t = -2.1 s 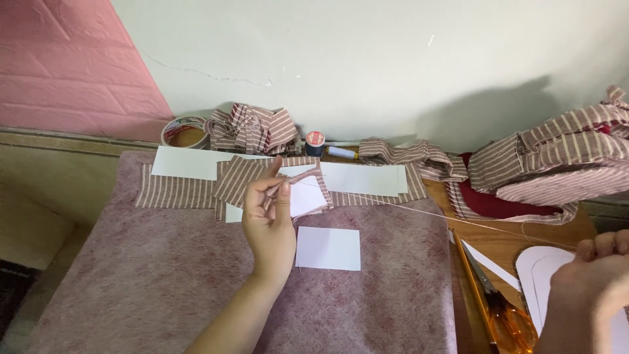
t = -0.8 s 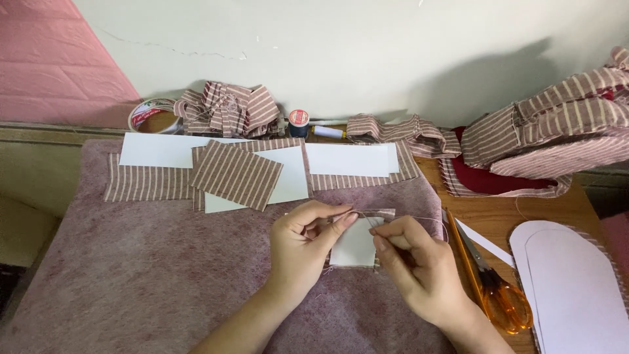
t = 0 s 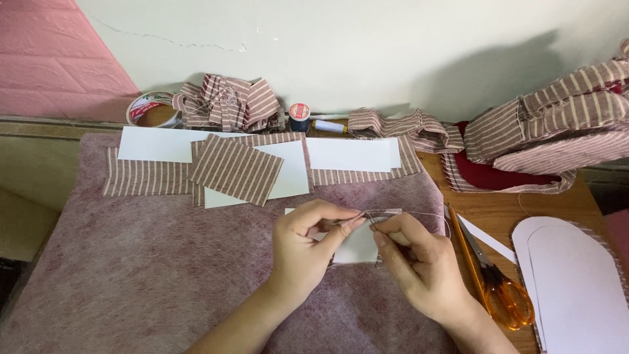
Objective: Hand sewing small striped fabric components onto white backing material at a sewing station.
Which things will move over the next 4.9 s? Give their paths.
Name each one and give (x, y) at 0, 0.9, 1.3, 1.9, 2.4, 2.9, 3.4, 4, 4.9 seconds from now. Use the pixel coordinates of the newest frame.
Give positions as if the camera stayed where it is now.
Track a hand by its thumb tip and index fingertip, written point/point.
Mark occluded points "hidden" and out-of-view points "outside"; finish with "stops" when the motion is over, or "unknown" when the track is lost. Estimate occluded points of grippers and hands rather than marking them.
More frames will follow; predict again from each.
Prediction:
small striped fabric piece with white backing: (358, 238) (352, 232) (361, 234) (326, 198) (362, 244) (362, 241) (361, 238) (354, 248) (366, 276)
sewing needle with white thread: (371, 221) (369, 220) (368, 208) (371, 219) (373, 229) (383, 229) (508, 171) hidden hidden
left hand: (361, 225)/(358, 215) (359, 220)/(356, 208) (362, 224)/(365, 217) (310, 191)/(312, 188) (372, 239)/(372, 237) (374, 238)/(377, 239) (350, 219)/(353, 210) (348, 214)/(352, 203) (373, 241)/(370, 229)
right hand: (377, 240)/(376, 240) (376, 233)/(369, 235) (375, 233)/(368, 231) (444, 206)/(442, 194) (381, 241)/(378, 233) (391, 238)/(390, 225) (503, 171)/(482, 161) (584, 191)/(589, 210) (429, 199)/(452, 206)

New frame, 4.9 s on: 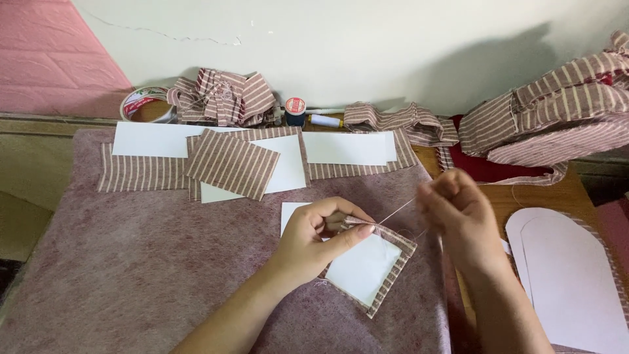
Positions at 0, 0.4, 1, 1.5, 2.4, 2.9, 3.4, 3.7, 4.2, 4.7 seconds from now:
small striped fabric piece with white backing: (364, 267) (366, 269) (367, 272) (363, 260) (363, 244) (368, 242) (373, 254) (372, 246) (365, 233) (390, 245)
sewing needle with white thread: hidden hidden hidden (452, 208) hidden hidden hidden hidden hidden (414, 251)
left hand: (371, 233)/(367, 222) (373, 236)/(370, 225) (374, 239)/(373, 227) (371, 233)/(368, 223) (354, 208)/(357, 206) (360, 214)/(360, 206) (364, 217)/(363, 212) (362, 217)/(361, 210) (357, 217)/(358, 210) (383, 254)/(385, 250)
right hand: (425, 192)/(448, 198) (408, 198)/(425, 208) (417, 192)/(442, 203) (424, 180)/(437, 181) (392, 215)/(431, 209) (394, 215)/(432, 208) (389, 220)/(426, 213) (392, 215)/(426, 206) (421, 200)/(411, 180) (419, 241)/(425, 247)

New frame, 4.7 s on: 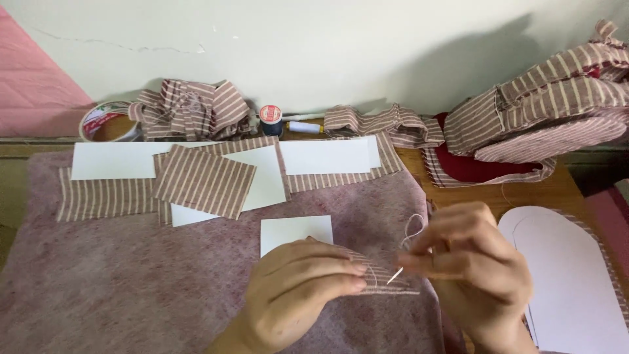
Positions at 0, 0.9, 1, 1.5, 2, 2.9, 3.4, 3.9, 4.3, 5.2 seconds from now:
small striped fabric piece with white backing: (368, 274) (373, 282) (374, 284) (360, 320) (362, 311) (354, 292) (317, 275) (307, 276) (339, 255) (348, 286)
sewing needle with white thread: (395, 275) (384, 274) (382, 269) (371, 266) (365, 257) hidden hidden hidden hidden (348, 238)
left hand: (359, 285)/(362, 280) (364, 280)/(365, 272) (358, 274)/(359, 270) (360, 276)/(360, 268) (358, 268)/(360, 261) (351, 248)/(350, 243) (313, 221)/(320, 215) (293, 214)/(309, 208) (337, 237)/(333, 236) (351, 244)/(346, 249)
right hand: (401, 264)/(407, 271) (401, 268)/(394, 267) (394, 261)/(396, 268) (376, 256)/(379, 265) (378, 257)/(372, 262) (353, 258)/(359, 246) (412, 225)/(376, 233) (419, 198)/(410, 202) (396, 226)/(392, 200) (363, 238)/(359, 238)

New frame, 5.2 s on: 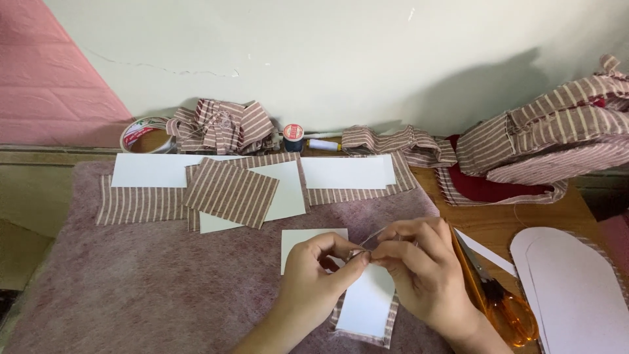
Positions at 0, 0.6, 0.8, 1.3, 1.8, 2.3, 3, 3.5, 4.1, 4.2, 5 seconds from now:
small striped fabric piece with white backing: (366, 298) (367, 300) (362, 279) (346, 233) (351, 228) (349, 222) (304, 206) (348, 251) (358, 266) (358, 265) (368, 252)
sewing needle with white thread: (368, 251) (371, 256) (428, 238) (557, 196) hidden hidden hidden hidden (370, 241) (369, 240) (374, 249)
left hand: (369, 257)/(364, 262) (369, 258)/(364, 262) (359, 252)/(360, 249) (331, 230)/(330, 233) (337, 242)/(336, 242) (335, 236)/(332, 232) (278, 193)/(276, 182) (335, 224)/(336, 224) (358, 238)/(355, 230) (357, 237)/(354, 229) (368, 254)/(370, 249)
right hand: (381, 252)/(377, 251) (390, 256)/(379, 268) (430, 246)/(436, 248) (554, 205)/(557, 208) (597, 204)/(589, 210) (603, 215)/(607, 204) (621, 217)/(620, 215) (480, 205)/(473, 209) (379, 258)/(377, 256) stops

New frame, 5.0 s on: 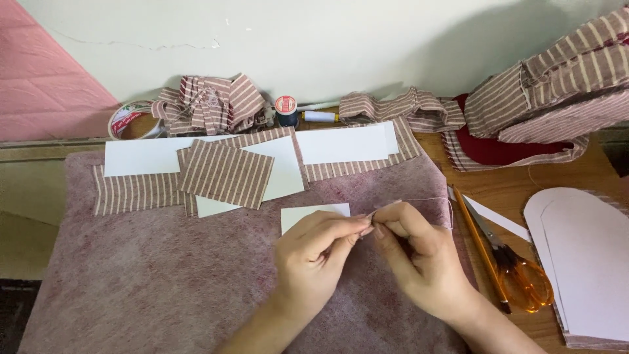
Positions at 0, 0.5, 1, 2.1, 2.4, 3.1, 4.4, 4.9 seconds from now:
small striped fabric piece with white backing: (364, 226) (355, 223) (317, 182) (376, 250) (372, 247) (381, 267) (375, 280) (378, 286)
sewing needle with white thread: (371, 222) (362, 209) (354, 238) (392, 227) (384, 224) (454, 165) hidden hidden
left hand: (364, 227)/(366, 222) (353, 218)/(352, 209) (298, 187)/(299, 178) (369, 238)/(380, 240) (369, 233)/(372, 230) (372, 244)/(374, 235) (374, 245)/(373, 241) (376, 244)/(374, 243)
right hand: (376, 232)/(370, 227) (374, 231)/(368, 233) (363, 261)/(359, 257) (392, 231)/(392, 234) (390, 222)/(384, 216) (463, 165)/(452, 184) (417, 205)/(380, 209) (431, 181)/(461, 189)

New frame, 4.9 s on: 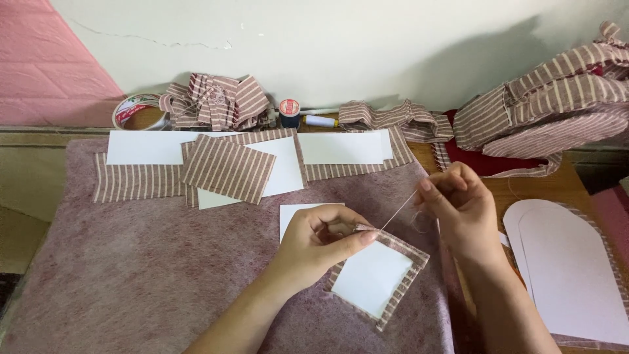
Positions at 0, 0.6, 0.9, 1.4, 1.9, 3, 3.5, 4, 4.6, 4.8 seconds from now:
small striped fabric piece with white backing: (374, 277) (367, 257) (365, 252) (377, 260) (373, 241) (377, 247) (389, 247) (388, 250) (380, 294) (379, 295)
sewing needle with white thread: hidden hidden hidden hidden hidden (400, 216) (393, 240) (390, 238) (383, 244) (381, 242)
left hand: (373, 239)/(371, 238) (368, 227)/(362, 218) (364, 218)/(361, 212) (364, 222)/(361, 214) (354, 214)/(351, 207) (365, 228)/(369, 224) (375, 239)/(378, 240) (371, 238)/(379, 235) (375, 249)/(377, 243) (375, 247)/(377, 244)
right hand: (423, 185)/(450, 194) (383, 232)/(420, 219) (384, 228)/(428, 218) (388, 225)/(432, 214) (422, 199)/(405, 180) (410, 217)/(414, 213) (409, 228)/(404, 234) (407, 228)/(401, 234) (390, 230)/(391, 240) (388, 231)/(389, 241)

